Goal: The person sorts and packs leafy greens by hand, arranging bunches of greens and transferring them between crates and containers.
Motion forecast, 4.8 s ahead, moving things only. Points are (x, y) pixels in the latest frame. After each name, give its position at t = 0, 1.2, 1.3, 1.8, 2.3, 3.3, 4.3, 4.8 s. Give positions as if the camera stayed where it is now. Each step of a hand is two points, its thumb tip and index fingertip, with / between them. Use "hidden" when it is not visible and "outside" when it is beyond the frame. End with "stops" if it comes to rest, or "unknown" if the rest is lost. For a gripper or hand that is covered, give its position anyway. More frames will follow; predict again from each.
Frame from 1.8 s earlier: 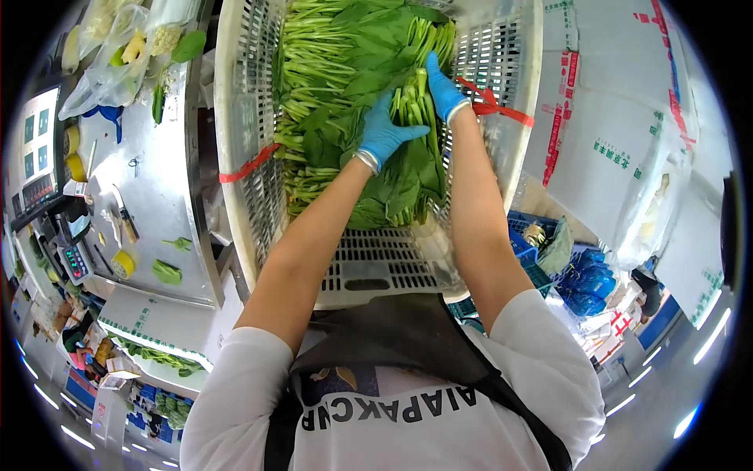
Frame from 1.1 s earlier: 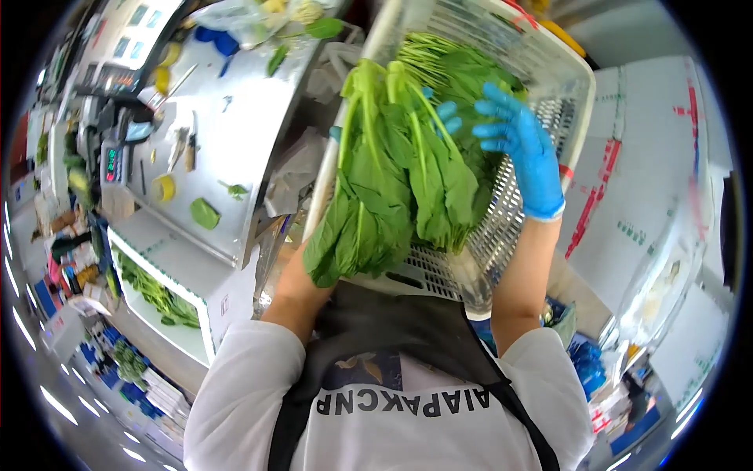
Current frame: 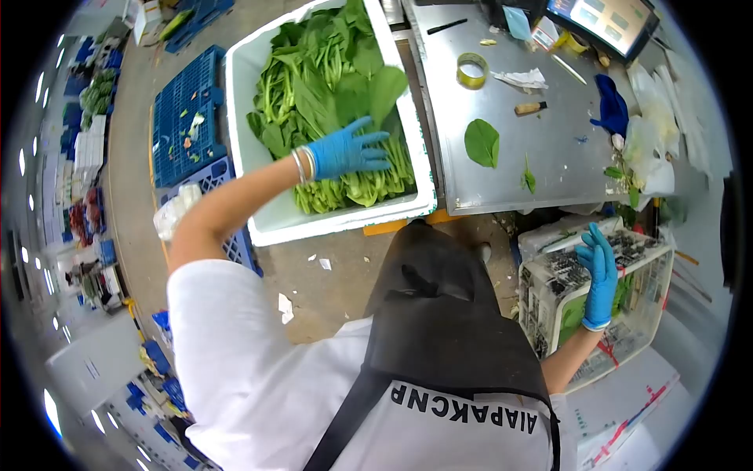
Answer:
bunch of leafy greens: (349, 135) hidden hidden hidden hidden hidden (378, 210) hidden
bunch of leafy greens: hidden (576, 328) (570, 326) (561, 318) (569, 326) (622, 340) (591, 216) (315, 130)
left hand: (343, 174)/(393, 167) (564, 332)/(555, 335) (548, 328)/(539, 328) (544, 332)/(536, 333) (557, 335)/(542, 335) (607, 353)/(602, 353) (549, 307)/(553, 233) (321, 174)/(323, 154)
right hand: (600, 248)/(594, 227) (542, 330)/(530, 339) (547, 331)/(534, 340) (544, 328)/(527, 325) (562, 337)/(550, 330) (611, 363)/(607, 355) (555, 277)/(549, 235) (340, 153)/(345, 141)

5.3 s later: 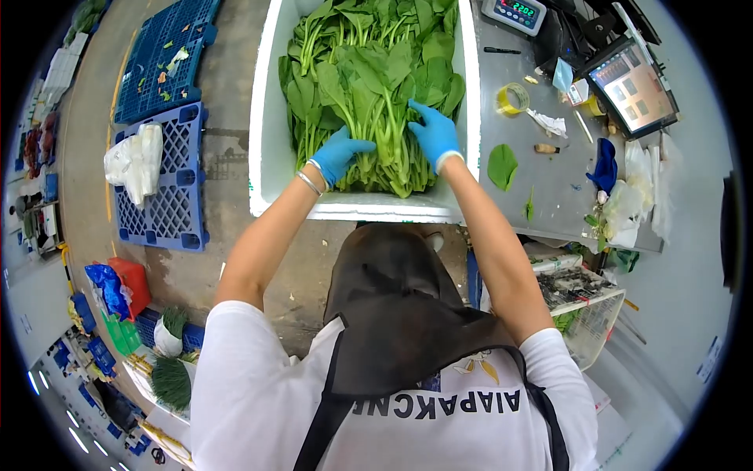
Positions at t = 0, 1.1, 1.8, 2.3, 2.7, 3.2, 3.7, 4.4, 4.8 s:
bunch of leafy greens: (376, 118) (356, 116) (349, 131) stops
left hand: (375, 142)/(377, 122) (323, 148)/(331, 132) (301, 156)/(276, 137) (287, 141)/(286, 122) (507, 190)/(509, 170) (561, 346)/(567, 340) (550, 341)/(554, 337) (563, 332)/(563, 328) (570, 342)/(568, 327)
right hand: (409, 124)/(412, 103) (352, 145)/(388, 119) (342, 190)/(353, 156) (492, 275)/(499, 249) (558, 346)/(554, 342) (565, 319)/(564, 321) (591, 363)/(589, 359) (538, 341)/(534, 338) (548, 336)/(545, 335)

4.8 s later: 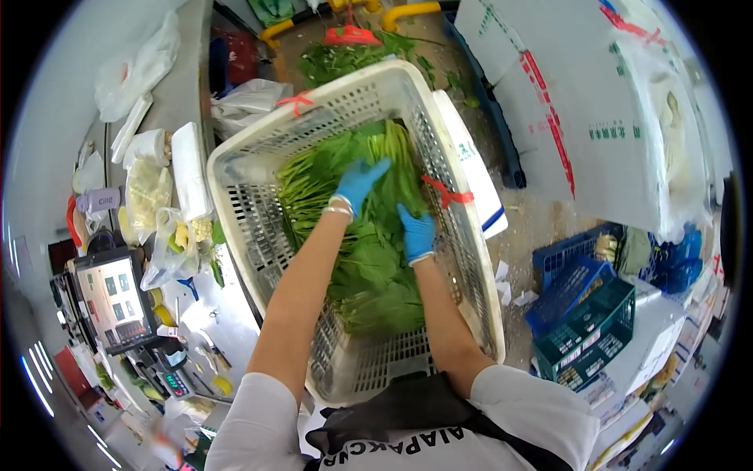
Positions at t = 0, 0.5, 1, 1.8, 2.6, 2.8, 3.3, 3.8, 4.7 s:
bunch of leafy greens: (388, 188) (365, 198) (340, 221) (353, 319) (316, 363) (261, 411) outside (281, 453) hidden
left hand: (384, 162)/(368, 159) (361, 174)/(355, 172) (349, 240)/(340, 210) (328, 358)/(328, 326) (263, 415)/(270, 390) (264, 457)/(235, 427) outside (268, 446)/(260, 454) (339, 350)/(341, 335)
right hand: (396, 212)/(402, 201) (402, 155)/(399, 155) (330, 235)/(344, 178) (255, 202)/(260, 131) (275, 366)/(272, 357) (250, 465)/(232, 428) outside (260, 460)/(249, 447) (431, 277)/(440, 271)

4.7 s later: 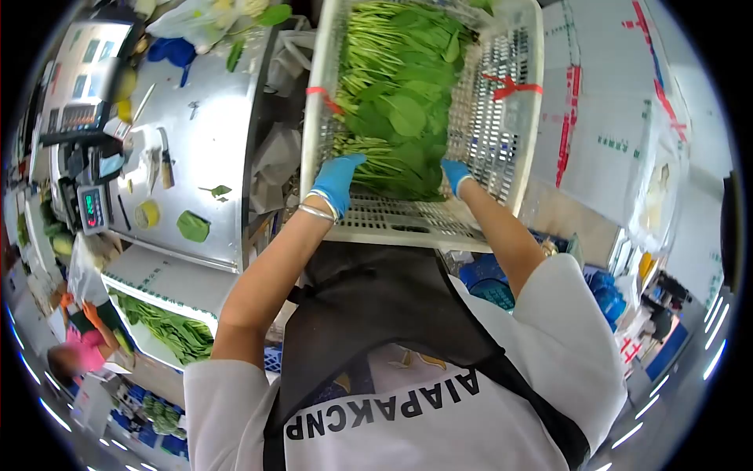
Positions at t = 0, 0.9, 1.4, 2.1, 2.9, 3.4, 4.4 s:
bunch of leafy greens: (391, 167) (377, 172) (388, 168) (394, 157) (407, 161) (385, 152) (218, 314)
left hand: (366, 160)/(361, 154) (350, 175)/(356, 170) (332, 163)/(345, 152) (358, 137)/(377, 131) (367, 152)/(375, 153) (395, 193)/(363, 123) (180, 339)/(179, 321)
right hand: (435, 162)/(440, 165) (368, 160)/(364, 143) (357, 91)/(367, 69) (388, 182)/(405, 116) (402, 169)/(403, 104) (381, 179)/(390, 89) (147, 329)/(137, 320)

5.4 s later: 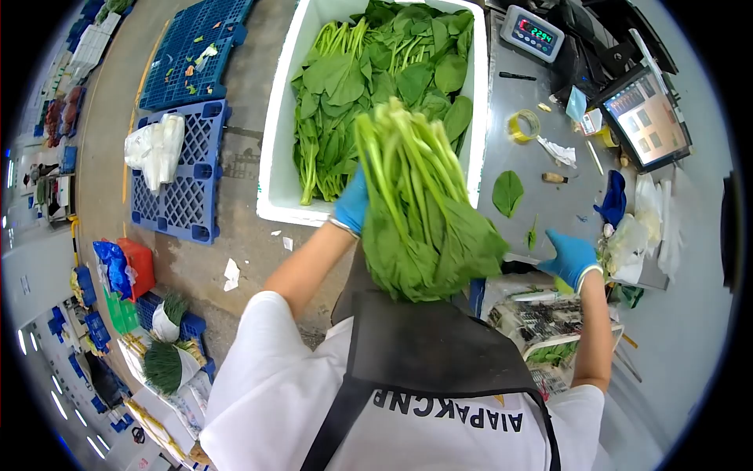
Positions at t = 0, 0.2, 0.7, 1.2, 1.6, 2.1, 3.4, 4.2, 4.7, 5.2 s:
bunch of leafy greens: (421, 203) (393, 170) (377, 156) (385, 139) stops
green leaf with thin stalk: hidden hidden hidden hidden hidden hidden hidden (513, 102) (599, 221) hidden
left hand: (369, 151)/(400, 142) (356, 107)/(388, 108) (325, 94)/(344, 93) (304, 86)/(301, 76) (400, 139)/(389, 111) (551, 380)/(551, 375) (326, 159)/(342, 130) (388, 183)/(398, 153) (423, 145)/(433, 128) (575, 350)/(582, 348)
right hand: (551, 248)/(550, 220) (470, 218)/(493, 143) (444, 126)/(425, 125) (445, 142)/(459, 117) (496, 268)/(497, 248) (549, 374)/(549, 368) (401, 111)/(391, 107) (457, 100)/(444, 92) (590, 246)/(590, 239) (628, 377)/(630, 370)

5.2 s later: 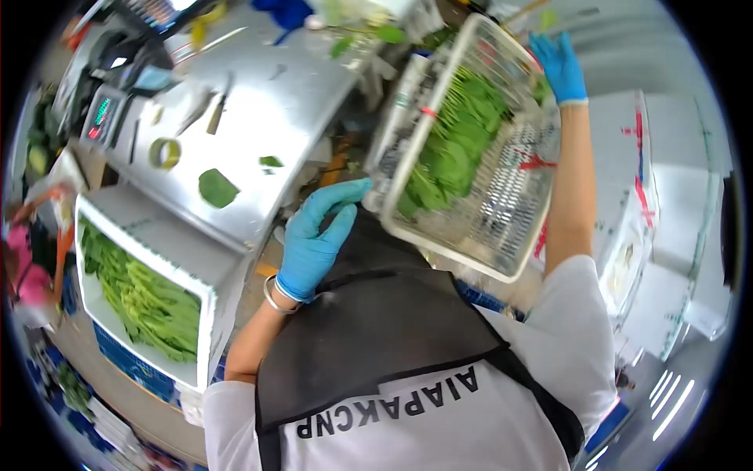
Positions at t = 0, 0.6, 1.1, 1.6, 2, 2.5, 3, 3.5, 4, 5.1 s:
bunch of leafy greens: (433, 183) (428, 164) (431, 162) (430, 183) (437, 186) (524, 149) (138, 299) (120, 306) (124, 312) (130, 297)
left hand: (351, 210)/(362, 186) (410, 166)/(384, 172) (419, 160)/(390, 169) (429, 171)/(420, 168) (445, 170)/(438, 163) (532, 191)/(550, 168) (196, 322)/(187, 326) (142, 344)/(132, 328) (145, 346)/(141, 343) (153, 333)/(149, 330)
right hand: (557, 38)/(547, 29) (438, 152)/(439, 141) (491, 105)/(487, 100) (425, 166)/(427, 151) (448, 152)/(439, 157) (578, 162)/(552, 162) (191, 242)/(197, 268) (129, 292)/(124, 276) (148, 334)/(131, 311) (165, 358)/(159, 357)

